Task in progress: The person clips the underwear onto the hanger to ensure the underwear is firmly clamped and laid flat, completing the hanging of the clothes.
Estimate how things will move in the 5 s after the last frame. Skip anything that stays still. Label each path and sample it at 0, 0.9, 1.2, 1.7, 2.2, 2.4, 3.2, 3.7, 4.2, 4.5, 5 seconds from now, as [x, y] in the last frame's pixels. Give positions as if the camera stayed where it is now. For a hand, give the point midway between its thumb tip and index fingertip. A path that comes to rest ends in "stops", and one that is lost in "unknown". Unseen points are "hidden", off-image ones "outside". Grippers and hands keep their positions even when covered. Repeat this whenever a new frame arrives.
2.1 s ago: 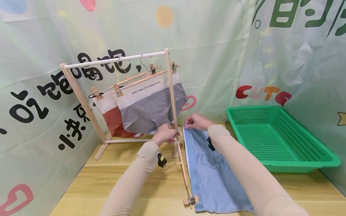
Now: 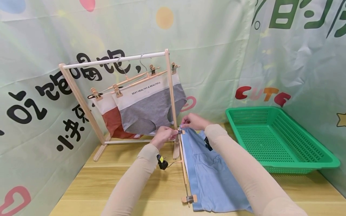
light blue boxer shorts: [214, 172] [215, 174] [214, 174] [214, 174] [218, 173] [212, 168] [168, 151] [148, 145] [146, 141] [140, 135] [104, 143]
wooden clip hanger: [183, 164] [183, 171] [183, 171] [184, 173] [187, 163] [185, 156] [157, 130] [134, 124] [132, 120] [122, 113] [92, 117]
left hand: [180, 133] [179, 145] [178, 145] [187, 180] [191, 172] [188, 164] [154, 136] [130, 131] [125, 126] [116, 119] [85, 124]
right hand: [184, 128] [208, 144] [209, 146] [209, 147] [210, 143] [210, 139] [199, 112] [181, 100] [178, 101] [176, 103] [175, 103]

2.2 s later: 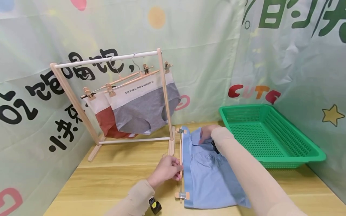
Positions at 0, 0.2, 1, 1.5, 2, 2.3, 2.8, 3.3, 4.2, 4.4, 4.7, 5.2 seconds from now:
light blue boxer shorts: [212, 170] [206, 166] [162, 149] [142, 143] [140, 139] [133, 134] [97, 142] [55, 150] [67, 121] [78, 115] [86, 115] [90, 114]
wooden clip hanger: [181, 161] [179, 153] [151, 128] [128, 123] [125, 118] [115, 112] [84, 116] [41, 119] [61, 91] [72, 83] [86, 80] [95, 83]
left hand: [185, 169] [182, 162] [148, 135] [123, 130] [119, 125] [108, 118] [77, 123] [29, 128] [54, 95] [67, 85] [80, 83] [89, 84]
right hand: [204, 141] [204, 137] [193, 110] [175, 99] [172, 100] [169, 101] stops

